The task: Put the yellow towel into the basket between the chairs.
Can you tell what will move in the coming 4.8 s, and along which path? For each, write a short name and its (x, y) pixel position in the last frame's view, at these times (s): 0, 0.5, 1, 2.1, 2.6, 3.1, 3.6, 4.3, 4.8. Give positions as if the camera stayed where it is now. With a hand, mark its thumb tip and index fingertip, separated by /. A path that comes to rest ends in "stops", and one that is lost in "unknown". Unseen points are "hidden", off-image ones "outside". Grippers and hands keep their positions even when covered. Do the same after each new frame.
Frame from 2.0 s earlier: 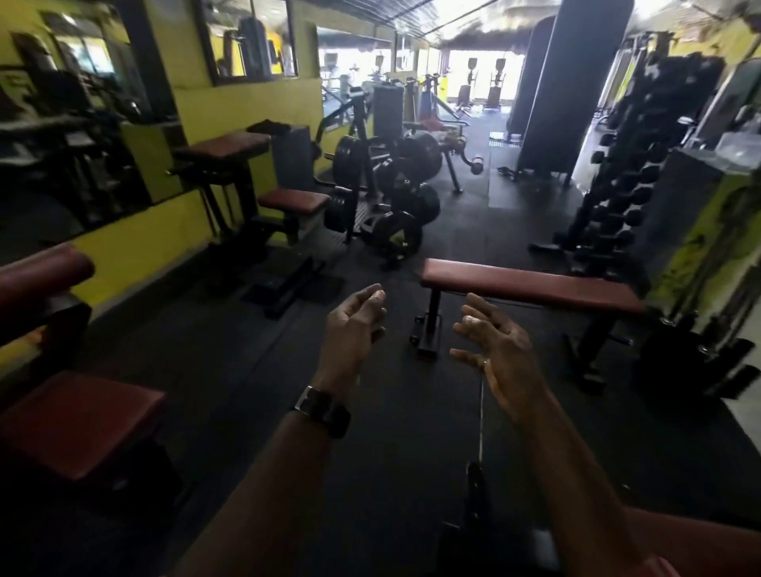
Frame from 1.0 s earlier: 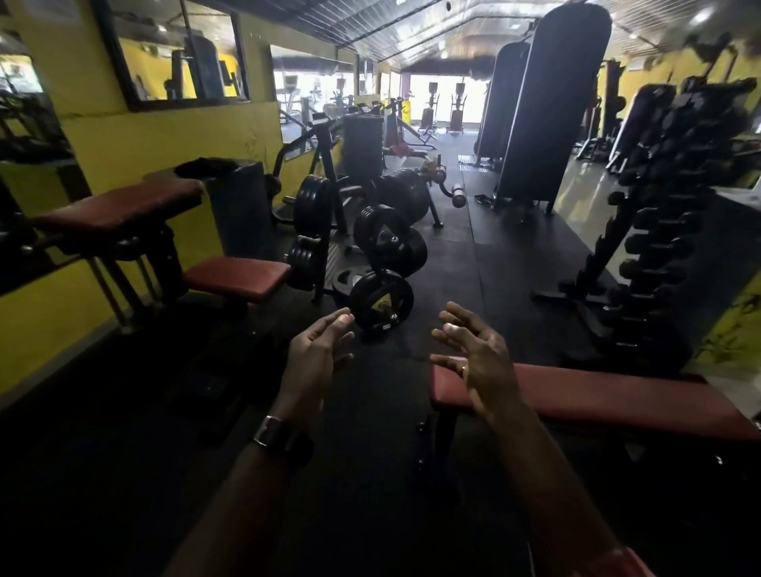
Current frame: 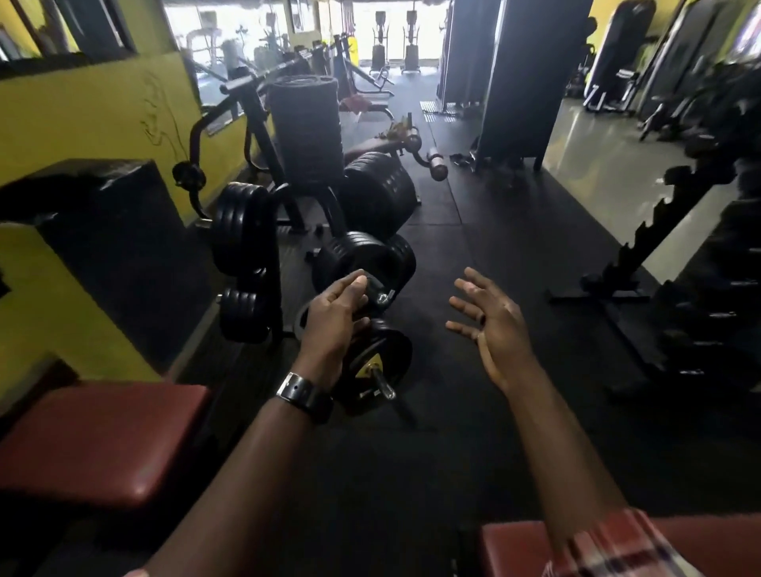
yellow towel with purple and white stripes: (397, 132) (397, 132) (397, 132) (397, 132) (397, 132) (397, 132) (397, 132) (393, 129) (403, 113)
left hand: (362, 278)/(369, 270) (416, 177)/(421, 176) (480, 139)/(481, 140) (488, 96)/(486, 101) (472, 90)/(472, 91) (456, 79)/(456, 79) (441, 84)/(441, 85) (411, 105)/(408, 112) (414, 89)/(415, 90)
right hand: (468, 286)/(464, 271) (498, 181)/(495, 181) (541, 143)/(540, 146) (518, 99)/(516, 99) (499, 82)/(495, 84) (477, 77)/(476, 74) (464, 80)/(462, 79) (432, 86)/(428, 90) (424, 85)/(421, 87)

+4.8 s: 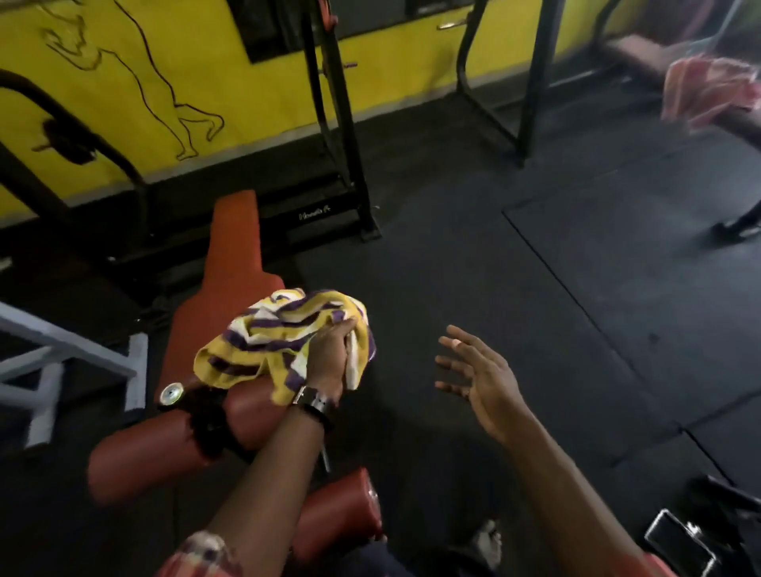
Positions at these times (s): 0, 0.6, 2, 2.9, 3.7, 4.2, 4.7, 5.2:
yellow towel with purple and white stripes: (283, 337) (564, 258) (652, 46) (669, 30) (661, 54) (678, 37) (709, 11) (656, 25)
red towel with white patterns: (710, 89) (710, 89) (710, 89) (710, 89) (713, 86) (727, 47) outside (648, 8)
left hand: (353, 317)/(361, 324) (659, 167)/(660, 178) outside outside outside outside outside outside
right hand: (452, 344)/(446, 329) (584, 240)/(580, 227) (709, 27)/(699, 34) outside/(746, 0) (721, 45)/(715, 52) outside outside outside

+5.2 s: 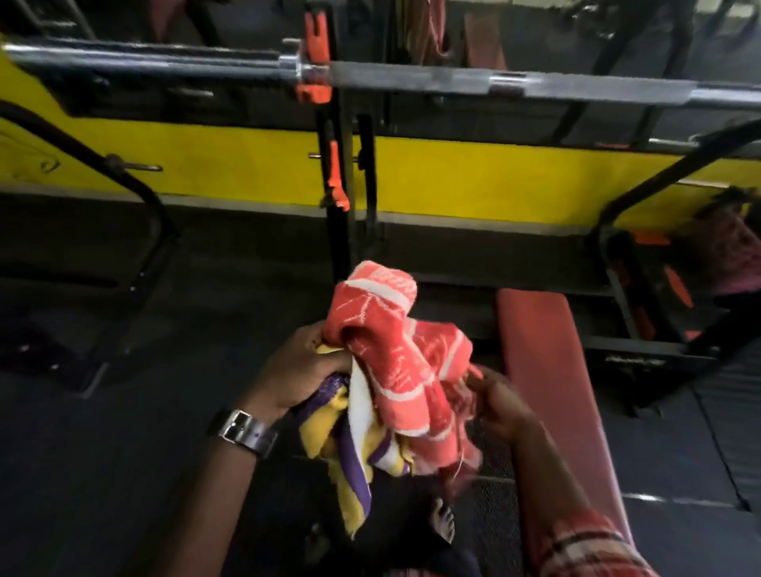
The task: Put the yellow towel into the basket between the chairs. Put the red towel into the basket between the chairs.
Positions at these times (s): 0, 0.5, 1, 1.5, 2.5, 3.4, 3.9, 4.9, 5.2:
yellow towel with purple and white stripes: (347, 434) (86, 481) outside outside hidden hidden hidden hidden hidden
red towel with white patterns: (404, 363) (213, 353) outside outside hidden hidden hidden hidden hidden
left hand: (359, 361)/(367, 343) (110, 402)/(124, 367) outside unknown
right hand: (457, 381)/(444, 373) (108, 376)/(145, 320) outside outside unknown

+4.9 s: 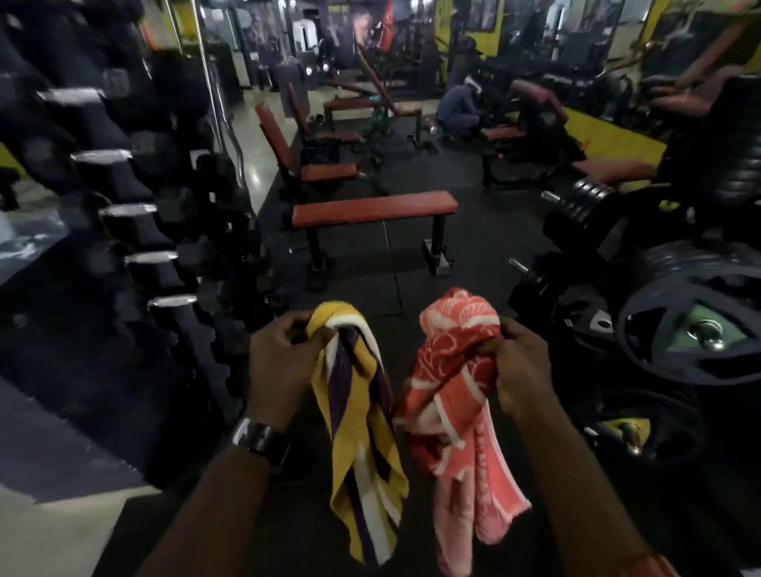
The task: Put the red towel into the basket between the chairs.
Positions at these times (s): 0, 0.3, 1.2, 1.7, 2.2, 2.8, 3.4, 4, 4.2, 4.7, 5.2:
yellow towel with purple and white stripes: (358, 422) (372, 300) (432, 171) (456, 149) (480, 125) (473, 115) (433, 100) (396, 95) (384, 96) (350, 86) (326, 84)
red towel with white patterns: (458, 404) (442, 296) (469, 162) (484, 136) (507, 115) (490, 104) (451, 95) (409, 90) (393, 89) (358, 84) (333, 86)
left hand: (330, 329)/(322, 312) (358, 239)/(352, 234) (435, 140)/(431, 137) (456, 123)/(453, 121) (480, 108)/(479, 104) (467, 100)/(464, 98) (428, 89)/(425, 88) (388, 84)/(385, 85) (375, 86)/(374, 86) (342, 75)/(340, 76) (321, 78)/(320, 78)
right hand: (476, 351)/(471, 319) (464, 268)/(460, 246) (483, 151)/(482, 140) (499, 125)/(498, 117) (521, 106)/(520, 98) (495, 98)/(494, 93) (456, 87)/(455, 82) (411, 84)/(409, 80) (395, 83)/(392, 79) (357, 80)/(355, 76) (332, 82)/(329, 80)

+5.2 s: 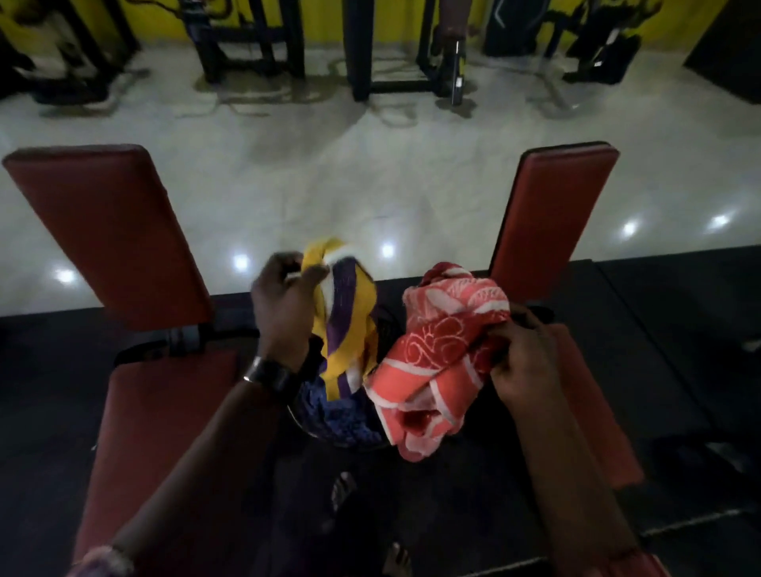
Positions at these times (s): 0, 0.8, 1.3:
yellow towel with purple and white stripes: (341, 315) (355, 326) hidden
red towel with white patterns: (436, 357) (392, 244) (376, 313)
left hand: (326, 267)/(317, 263) (365, 279)/(360, 279) (334, 293)/(317, 278)
right hand: (485, 333)/(486, 309) (427, 221)/(425, 196) (388, 309)/(382, 290)

